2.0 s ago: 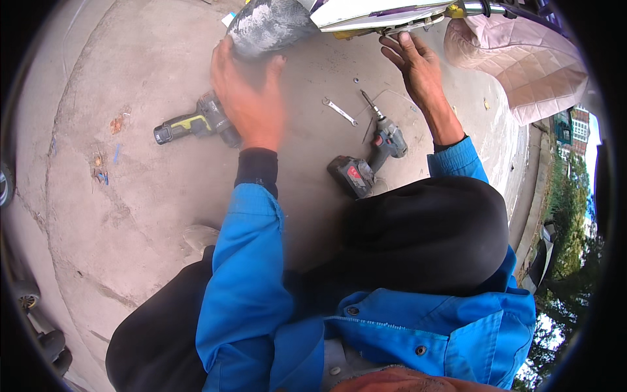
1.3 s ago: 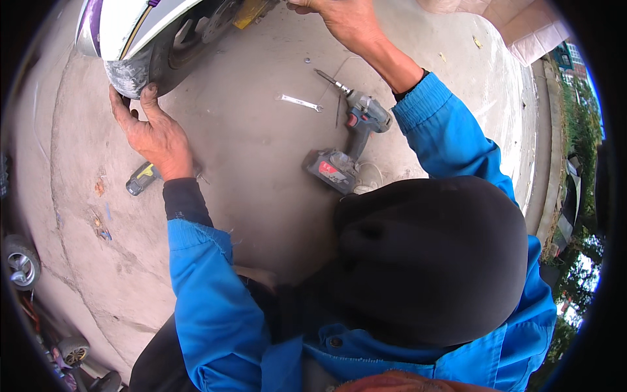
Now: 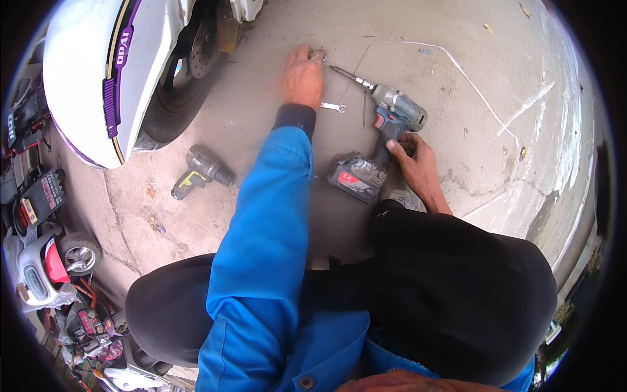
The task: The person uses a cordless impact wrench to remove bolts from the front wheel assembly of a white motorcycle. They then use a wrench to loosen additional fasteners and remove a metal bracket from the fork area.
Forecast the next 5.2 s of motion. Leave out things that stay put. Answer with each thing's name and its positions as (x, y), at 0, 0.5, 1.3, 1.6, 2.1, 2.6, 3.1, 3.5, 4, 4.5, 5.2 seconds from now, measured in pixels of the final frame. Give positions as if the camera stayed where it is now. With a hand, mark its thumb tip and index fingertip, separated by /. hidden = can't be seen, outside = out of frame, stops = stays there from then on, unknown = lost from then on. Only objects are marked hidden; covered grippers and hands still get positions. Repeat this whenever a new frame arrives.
small silver bolt: (322, 58) (303, 63) (270, 73) (274, 67) (269, 61) (255, 43) hidden hidden hidden hidden hidden
left hand: (321, 67)/(321, 54) (248, 74)/(244, 71) (267, 71)/(266, 66) (272, 65)/(272, 58) (267, 62)/(265, 53) (259, 48)/(251, 39) (250, 33)/(247, 25) (249, 28)/(246, 26) (249, 27)/(248, 22) (249, 27)/(250, 25) (250, 25)/(241, 28)
right hand: (393, 143)/(402, 138) (390, 143)/(402, 144) (318, 98)/(319, 81) (282, 73)/(278, 54) (284, 64)/(283, 56) (273, 48)/(270, 41) (266, 30)/(260, 29) (264, 25)/(258, 28) (269, 22)/(263, 27) (269, 24)/(263, 26) (270, 26)/(261, 34)

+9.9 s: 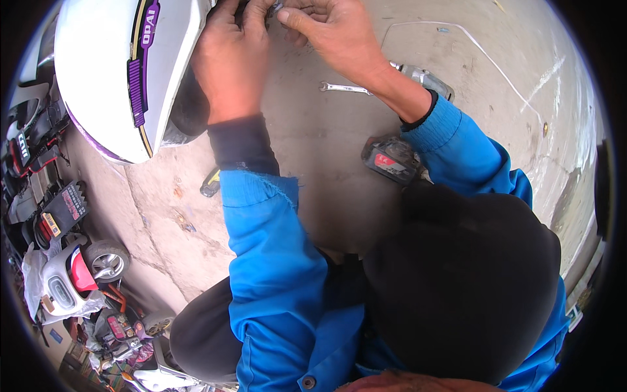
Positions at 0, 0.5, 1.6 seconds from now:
right hand: (286, 9)/(285, 13) (278, 15)/(288, 11) outside/(270, 22)

